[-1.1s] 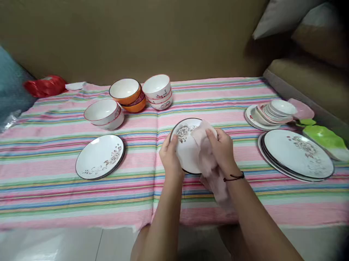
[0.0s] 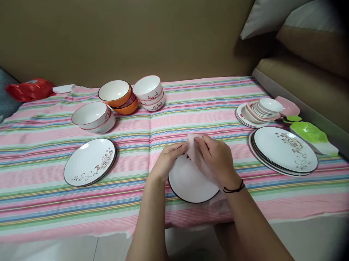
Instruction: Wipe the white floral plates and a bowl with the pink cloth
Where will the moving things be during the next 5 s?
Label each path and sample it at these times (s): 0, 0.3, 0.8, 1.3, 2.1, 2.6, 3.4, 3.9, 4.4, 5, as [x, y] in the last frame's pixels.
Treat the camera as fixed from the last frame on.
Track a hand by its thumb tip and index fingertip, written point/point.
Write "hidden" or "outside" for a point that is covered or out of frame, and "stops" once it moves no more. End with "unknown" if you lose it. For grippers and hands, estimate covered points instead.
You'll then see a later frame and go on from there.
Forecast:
white floral plate with dark rim: [194, 173] [192, 163] [175, 144] [182, 172] [176, 136] [180, 163] [178, 142] [188, 156] [185, 151] [190, 160]
pink cloth: [204, 165] [207, 165] [196, 162] [200, 172] [193, 168] [196, 172] [195, 164] [201, 165] [192, 148] [194, 167]
left hand: [189, 145]/[191, 151] [179, 139]/[184, 141] [153, 137]/[163, 132] [174, 143]/[175, 149] [151, 130]/[161, 125] [172, 141]/[176, 147] [152, 131]/[167, 128] [169, 136]/[181, 139] [164, 134]/[172, 135] [171, 136]/[183, 143]
right hand: [198, 139]/[208, 151] [206, 135]/[213, 148] [199, 137]/[204, 147] [193, 144]/[206, 153] [195, 136]/[195, 142] [194, 140]/[204, 149] [197, 137]/[200, 145] [198, 135]/[196, 145] [176, 155]/[167, 145] [183, 150]/[183, 151]

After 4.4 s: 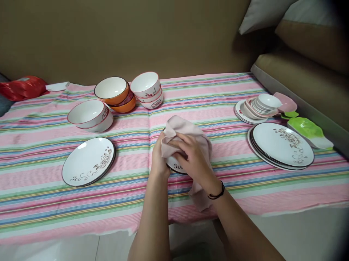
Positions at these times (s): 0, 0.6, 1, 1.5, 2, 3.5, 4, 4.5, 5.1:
white floral plate with dark rim: [185, 149] [190, 157] [185, 156] [183, 156] [183, 156] [183, 156] stops
pink cloth: [192, 145] [194, 164] [193, 160] [193, 155] stops
left hand: [164, 132]/[172, 132] [171, 134]/[183, 140] [168, 139]/[172, 145] [159, 135]/[168, 144] [163, 136]/[169, 141] [159, 134]/[168, 139] unknown
right hand: [177, 152]/[167, 142] [183, 147]/[183, 149] [183, 151]/[177, 144] [169, 158]/[167, 143] [170, 155]/[174, 138] [170, 156]/[170, 141] [169, 158]/[172, 143] [173, 157]/[174, 148] unknown

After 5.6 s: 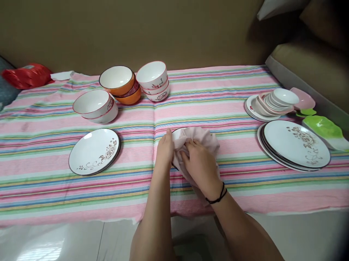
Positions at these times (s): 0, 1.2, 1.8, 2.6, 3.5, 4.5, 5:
pink cloth: [200, 149] [195, 169] [195, 170] [195, 162] [196, 155] [200, 155] [202, 155]

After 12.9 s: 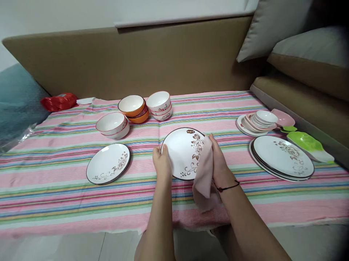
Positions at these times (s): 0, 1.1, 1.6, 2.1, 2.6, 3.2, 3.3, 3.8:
white floral plate with dark rim: [185, 154] hidden [203, 154] [193, 149] [191, 151] stops
pink cloth: [204, 176] hidden [185, 165] [202, 181] [200, 182] [200, 182] [201, 184] [198, 189]
left hand: [166, 144]/[164, 149] [186, 147]/[192, 144] [167, 139]/[171, 139] [175, 143]/[182, 139] [173, 139]/[189, 142] [176, 148]/[172, 142] [176, 147]/[170, 144] [167, 141]/[168, 151]

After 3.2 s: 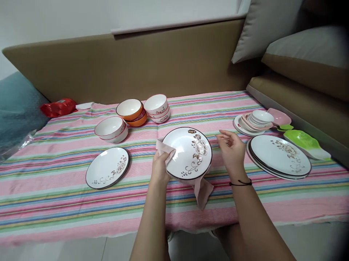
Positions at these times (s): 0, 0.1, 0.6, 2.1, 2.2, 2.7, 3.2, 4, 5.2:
white floral plate with dark rim: [187, 153] [186, 154] [187, 154] [195, 184] [193, 188] [194, 158] [191, 137] [197, 146] [204, 136]
pink cloth: [198, 184] [199, 186] [197, 191] [176, 158] [178, 159] [186, 186] [191, 177] [187, 179] [186, 167]
left hand: [174, 150]/[170, 145] [173, 149]/[168, 146] [165, 143]/[166, 154] [180, 163]/[171, 169] [180, 164]/[174, 169] [180, 152]/[177, 155] [192, 151]/[186, 145] [191, 156]/[189, 152] [174, 157]/[175, 146]
right hand: [218, 136]/[219, 131] [217, 135]/[216, 133] [201, 141]/[212, 152] [197, 162]/[199, 165] [194, 165]/[199, 169] [204, 145]/[202, 148] [207, 137]/[205, 141] [211, 136]/[210, 143] [221, 133]/[216, 135]

